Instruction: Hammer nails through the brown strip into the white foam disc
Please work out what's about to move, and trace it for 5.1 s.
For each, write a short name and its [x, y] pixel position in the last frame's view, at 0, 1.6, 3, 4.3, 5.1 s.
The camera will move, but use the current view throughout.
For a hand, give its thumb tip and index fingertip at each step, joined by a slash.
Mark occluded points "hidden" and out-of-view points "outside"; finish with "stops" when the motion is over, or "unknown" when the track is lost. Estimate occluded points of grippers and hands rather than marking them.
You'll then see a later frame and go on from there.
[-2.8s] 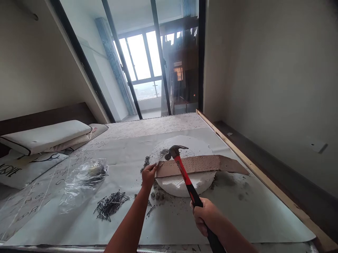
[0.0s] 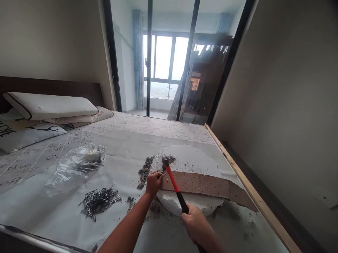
red and black claw hammer: [180, 197] [183, 207] hidden [193, 198] [187, 201]
thin metal nail: hidden hidden [149, 185] [167, 171] [165, 173]
left hand: [163, 174]/[164, 178] [148, 172]/[150, 170] [149, 185]/[148, 188] [168, 171]/[168, 174] [166, 173]/[167, 176]
right hand: [184, 216]/[184, 215] [182, 225]/[183, 221] unknown

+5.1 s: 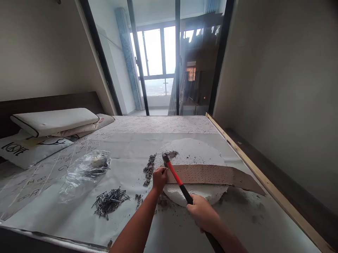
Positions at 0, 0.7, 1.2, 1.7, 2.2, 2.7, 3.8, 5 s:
red and black claw hammer: [186, 194] [186, 194] [186, 192] [187, 201] [191, 205] [198, 204] [195, 192] [191, 191]
left hand: [167, 169]/[169, 171] [167, 171]/[169, 173] [155, 171]/[157, 170] [147, 190]/[146, 192] [148, 206]/[144, 207] unknown
right hand: [189, 209]/[189, 207] [189, 210]/[190, 208] [189, 209]/[189, 209] [189, 218]/[190, 215] [189, 219]/[191, 214] [196, 218]/[198, 213] [198, 213]/[198, 211] [195, 209]/[193, 209]

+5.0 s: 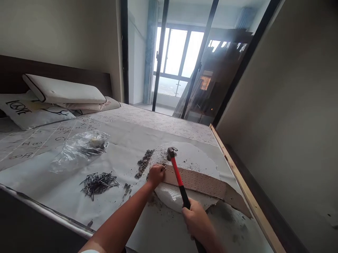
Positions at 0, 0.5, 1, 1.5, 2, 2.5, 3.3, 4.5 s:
red and black claw hammer: [184, 194] [184, 196] [179, 200] [180, 202] [186, 210] [188, 208] [199, 205] [189, 194]
right hand: [183, 211]/[182, 211] [183, 214]/[181, 213] [177, 214]/[179, 213] [178, 216]/[179, 214] [180, 222]/[182, 219] [183, 219]/[184, 216] [192, 217]/[196, 213] [186, 211]/[186, 209]

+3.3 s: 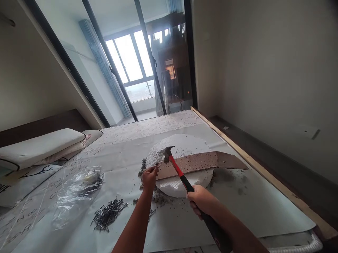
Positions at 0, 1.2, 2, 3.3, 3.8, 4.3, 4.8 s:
red and black claw hammer: [190, 188] [180, 183] [177, 186] [184, 197] [187, 195] [192, 189] [193, 184]
left hand: [158, 167]/[158, 167] [162, 168]/[164, 169] [161, 171]/[164, 172] unknown
right hand: [188, 200]/[188, 195] [182, 198]/[180, 197] [181, 201]/[180, 200] [182, 209]/[183, 206] [186, 207]/[186, 203] [190, 199]/[190, 196] [192, 194]/[191, 191]

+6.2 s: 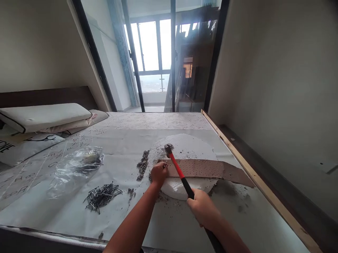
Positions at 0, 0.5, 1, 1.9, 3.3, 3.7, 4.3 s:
red and black claw hammer: [188, 188] [185, 189] [188, 188] [185, 187] [185, 197] [186, 194] [200, 189]
left hand: [167, 164]/[168, 165] [166, 164]/[168, 165] [167, 164]/[168, 166] [166, 165]/[167, 166] [140, 188]/[143, 188] [144, 195]/[139, 198] [163, 165]/[163, 164]
right hand: [189, 201]/[188, 200] [186, 203]/[186, 202] [187, 202]/[186, 202] [186, 203]/[185, 202] [183, 209]/[184, 206] [182, 205]/[183, 202] [194, 198]/[196, 195]

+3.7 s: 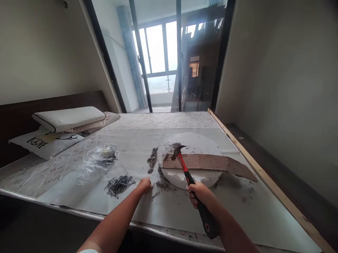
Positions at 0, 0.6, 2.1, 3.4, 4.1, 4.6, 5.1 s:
red and black claw hammer: [191, 181] [202, 176] [197, 174] [192, 176] [190, 175] [188, 180] [194, 184]
left hand: [154, 186]/[150, 187] [171, 158]/[171, 158] [176, 157]/[177, 159] [175, 160]/[177, 163] [174, 161]/[176, 164] [168, 157]/[171, 156] [151, 166]/[155, 164]
right hand: [188, 190]/[188, 187] [197, 183]/[199, 181] [197, 187]/[196, 186] [194, 190]/[192, 189] [192, 191]/[190, 191] [193, 192]/[191, 191] [192, 194]/[193, 192]

